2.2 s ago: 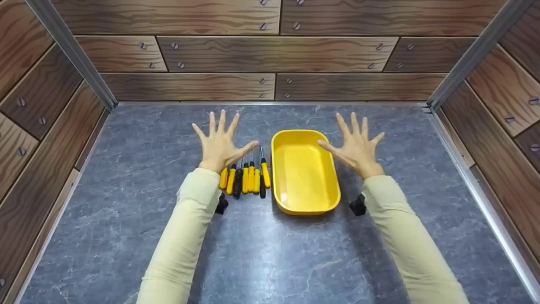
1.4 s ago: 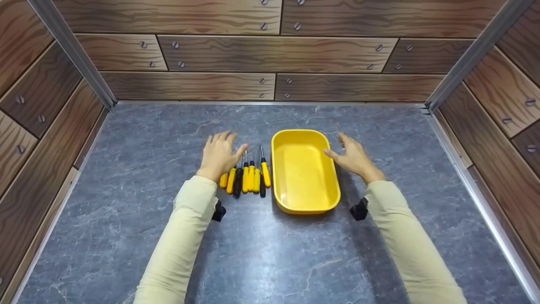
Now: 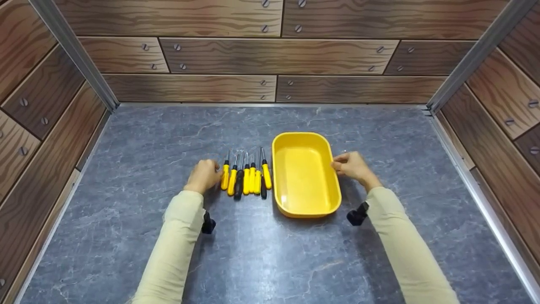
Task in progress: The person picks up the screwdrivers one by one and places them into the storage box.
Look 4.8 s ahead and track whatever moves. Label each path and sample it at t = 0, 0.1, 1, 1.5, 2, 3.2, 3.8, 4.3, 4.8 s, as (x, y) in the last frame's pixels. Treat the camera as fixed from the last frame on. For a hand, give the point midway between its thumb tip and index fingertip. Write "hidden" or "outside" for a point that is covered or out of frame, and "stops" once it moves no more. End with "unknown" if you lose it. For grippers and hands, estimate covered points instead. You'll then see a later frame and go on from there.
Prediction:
short yellow-handled screwdriver: (226, 173) (226, 173) (226, 173) (226, 172) (225, 172) (229, 169) (240, 167) (253, 167) (268, 166)
left hand: (230, 174) (230, 176) (231, 180) (234, 182) (234, 182) (240, 177) (248, 177) (262, 178) (277, 178)
right hand: (337, 167) (336, 168) (335, 173) (335, 173) (336, 173) (336, 173) (335, 174) (334, 176) (333, 178)

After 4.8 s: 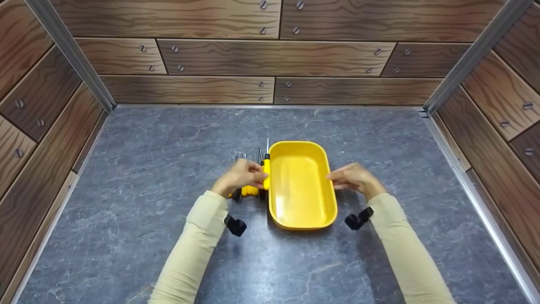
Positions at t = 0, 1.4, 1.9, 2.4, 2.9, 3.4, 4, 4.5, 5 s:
short yellow-handled screwdriver: (267, 168) (293, 169) (296, 172) (301, 177) (307, 180) (307, 180) (312, 184) stops
left hand: (275, 179) (299, 181) (303, 185) (308, 187) (314, 189) (314, 190) (319, 193) stops

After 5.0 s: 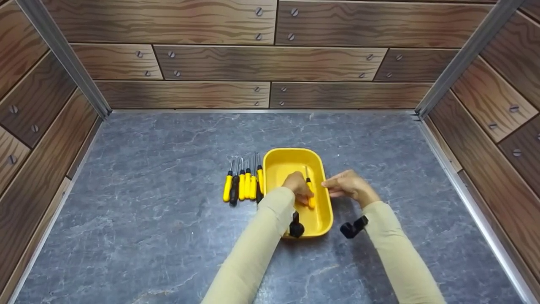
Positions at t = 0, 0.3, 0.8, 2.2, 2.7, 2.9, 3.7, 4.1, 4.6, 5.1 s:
left hand: (317, 197) (316, 198) (316, 195) (307, 182) (291, 176) (281, 175) (252, 180) (248, 181) (242, 181) (232, 184)

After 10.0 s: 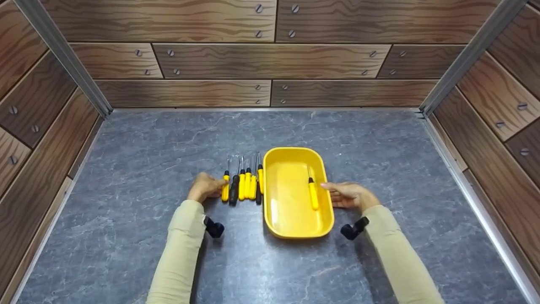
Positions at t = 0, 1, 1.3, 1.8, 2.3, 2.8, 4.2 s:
yellow-handled screwdriver: (226, 182) (223, 183) (223, 183) (227, 181) (227, 179) (226, 179) (247, 182)
left hand: (233, 187) (233, 190) (234, 190) (237, 188) (236, 187) (235, 187) (255, 191)

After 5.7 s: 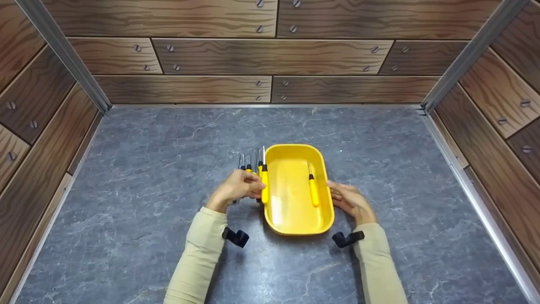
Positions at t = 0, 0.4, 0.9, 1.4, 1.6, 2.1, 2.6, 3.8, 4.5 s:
yellow-handled screwdriver: (265, 180) (268, 180) (270, 179) (275, 178) (276, 178) (279, 176) (286, 175) (292, 179) (298, 179)
left hand: (273, 188) (276, 189) (279, 189) (283, 187) (284, 188) (287, 187) (293, 185) (299, 187) (305, 188)

